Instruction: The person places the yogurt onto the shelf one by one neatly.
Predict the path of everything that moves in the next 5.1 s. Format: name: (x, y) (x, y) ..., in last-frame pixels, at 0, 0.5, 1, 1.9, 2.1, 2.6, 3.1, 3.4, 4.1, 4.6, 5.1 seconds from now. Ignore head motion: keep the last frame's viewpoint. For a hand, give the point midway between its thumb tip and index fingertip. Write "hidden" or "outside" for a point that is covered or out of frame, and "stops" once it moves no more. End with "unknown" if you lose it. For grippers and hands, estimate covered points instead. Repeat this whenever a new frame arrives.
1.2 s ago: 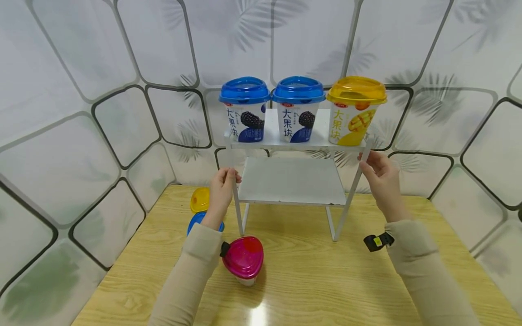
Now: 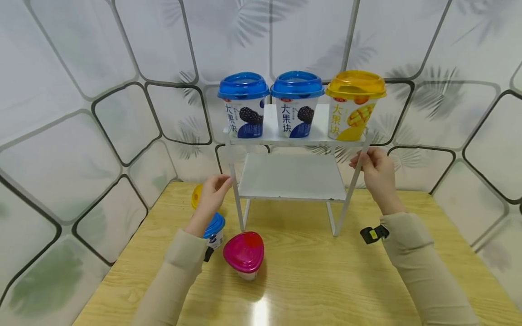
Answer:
strawberry yogurt cup with pink lid: (245, 254) (245, 254) (249, 253) (252, 247) (253, 245) stops
left hand: (232, 179) (237, 223) (251, 245) (254, 241) (255, 235) (256, 232) (257, 231) (252, 231) (243, 238) (248, 245) (254, 244)

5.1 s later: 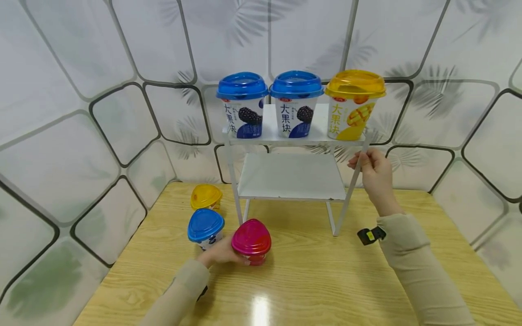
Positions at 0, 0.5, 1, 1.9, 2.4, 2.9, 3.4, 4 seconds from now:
strawberry yogurt cup with pink lid: (252, 242) (252, 242) (255, 241) (278, 215) (284, 181) (288, 172) stops
left hand: (254, 245) (256, 243) (260, 243) (285, 217) (288, 183) (289, 175) (289, 173) (285, 173)

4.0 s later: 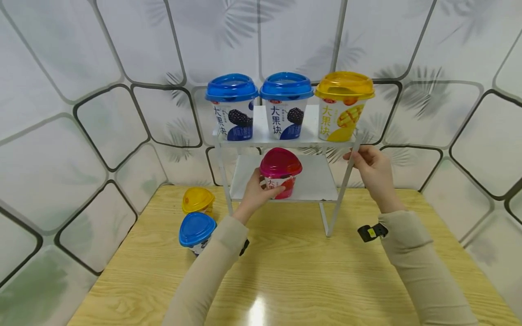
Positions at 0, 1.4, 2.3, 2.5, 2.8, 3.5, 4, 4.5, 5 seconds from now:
strawberry yogurt cup with pink lid: (281, 173) (320, 174) (326, 172) stops
left hand: (277, 175) (311, 178) (319, 174) (321, 173) (323, 173) (315, 174) (299, 193) (261, 210) (211, 210)

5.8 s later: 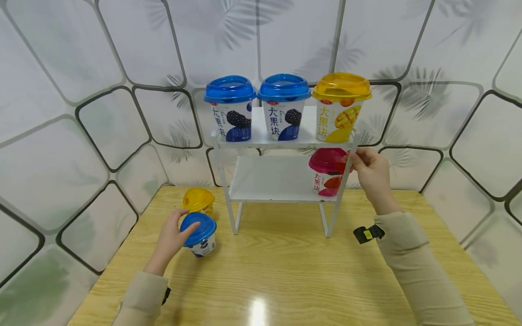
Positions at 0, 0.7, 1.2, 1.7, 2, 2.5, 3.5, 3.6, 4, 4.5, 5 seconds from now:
left hand: (195, 216) (199, 220) (201, 221) (197, 217) (199, 224) (202, 230) (203, 229) (203, 229) (202, 227) (187, 234) (191, 242)

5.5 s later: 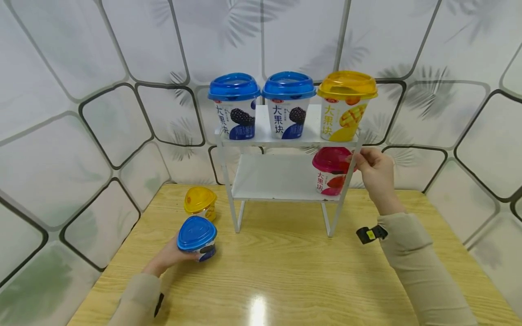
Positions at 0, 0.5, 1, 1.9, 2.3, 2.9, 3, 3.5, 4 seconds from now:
blackberry yogurt cup with blue lid: (198, 238) (199, 237) (199, 236) (204, 234) (210, 233) (220, 232) (222, 233) (230, 229) (236, 223)
left hand: (198, 237) (199, 235) (198, 233) (203, 232) (210, 231) (220, 230) (222, 230) (231, 227) (237, 221)

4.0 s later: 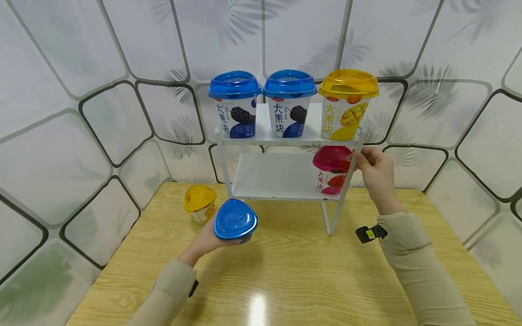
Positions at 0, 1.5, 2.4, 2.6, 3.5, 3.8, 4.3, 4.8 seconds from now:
blackberry yogurt cup with blue lid: (236, 222) (259, 181) (273, 172) (276, 171) (290, 169) stops
left hand: (237, 219) (257, 181) (266, 175) (270, 174) (283, 171) (284, 171) (284, 171) (278, 175)

